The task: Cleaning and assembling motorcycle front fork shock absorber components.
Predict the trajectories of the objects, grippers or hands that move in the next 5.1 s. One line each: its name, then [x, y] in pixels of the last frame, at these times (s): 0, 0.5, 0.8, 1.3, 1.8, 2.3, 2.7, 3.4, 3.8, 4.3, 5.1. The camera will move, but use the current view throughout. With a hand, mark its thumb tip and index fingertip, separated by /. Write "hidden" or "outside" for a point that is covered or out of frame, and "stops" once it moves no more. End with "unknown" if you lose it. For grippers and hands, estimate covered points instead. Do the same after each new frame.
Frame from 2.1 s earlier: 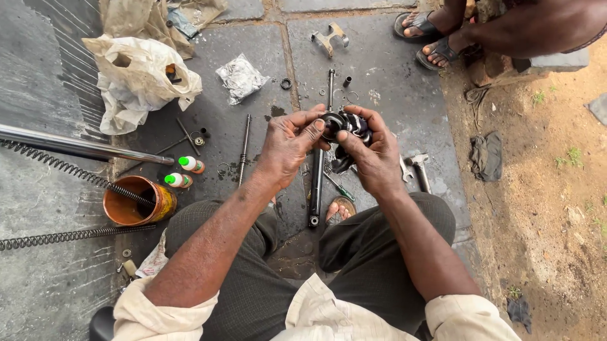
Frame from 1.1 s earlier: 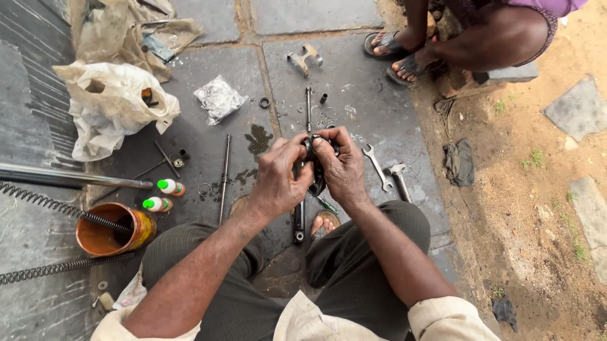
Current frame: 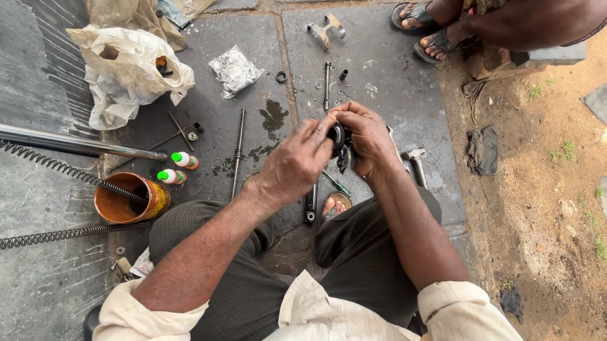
black-and-white striped rag: [345, 153] [340, 113] [335, 137] [357, 149] [358, 123] [345, 120] [346, 174] [340, 183] [347, 180] [360, 163] [331, 87]
black rubber fork seal: [337, 136] [332, 131] [318, 127] [334, 124] [329, 127] [321, 133] [330, 138] [313, 135] [340, 137] [354, 138] hidden
left hand: [325, 144]/[325, 134] [328, 149]/[330, 141] [334, 138]/[334, 138] [357, 137]/[349, 124] [360, 135]/[349, 132] [333, 152]/[323, 146] [336, 164]/[330, 147] [313, 167]/[308, 154] [319, 165]/[318, 153] [298, 167]/[296, 148] [317, 104]/[345, 119]
right hand: [338, 109]/[335, 110] [331, 136]/[336, 120] [336, 136]/[336, 123] [352, 116]/[358, 115] [348, 129]/[363, 121] [339, 135]/[348, 125] [333, 137]/[335, 133] [325, 159]/[327, 173] [335, 156]/[334, 163] [359, 148]/[359, 148] [355, 102]/[347, 104]

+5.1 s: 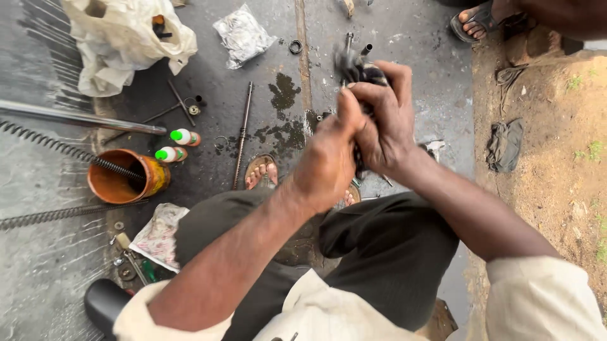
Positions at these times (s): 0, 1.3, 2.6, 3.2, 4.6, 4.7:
black-and-white striped rag: [360, 74] [396, 97] [326, 230] [349, 191] [398, 206] [325, 204]
long fork coil spring: [52, 214] [59, 224] [196, 94] [249, 66] [293, 65] [287, 53]
left hand: [345, 102]/[374, 118] [50, 242]/[44, 254] outside outside [267, 30]/[286, 35] [268, 38]/[294, 48]
right hand: [387, 96]/[377, 95] [414, 93]/[394, 92] [337, 227]/[343, 192] [343, 183]/[370, 160] [404, 197]/[413, 166] [335, 174]/[356, 153]

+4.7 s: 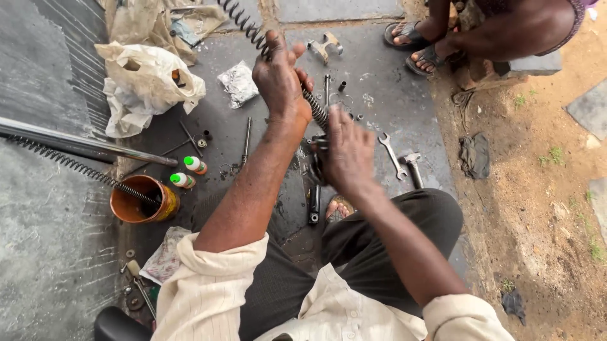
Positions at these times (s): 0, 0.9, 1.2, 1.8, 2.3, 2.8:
black-and-white striped rag: [320, 159] [329, 164] [330, 161] [333, 220] [319, 140] [350, 111]
long fork coil spring: [280, 64] [325, 101] [323, 105] [296, 102] [317, 95] [351, 94]
left hand: [270, 34]/[286, 47] [306, 43]/[320, 64] [301, 40]/[318, 64] [252, 16]/[278, 42] [306, 48]/[322, 65] [349, 129]/[342, 85]
right hand: [325, 134]/[338, 113] [319, 137]/[333, 104] [320, 160]/[324, 152] [333, 215]/[336, 212] [318, 129]/[334, 97] [372, 96]/[348, 104]

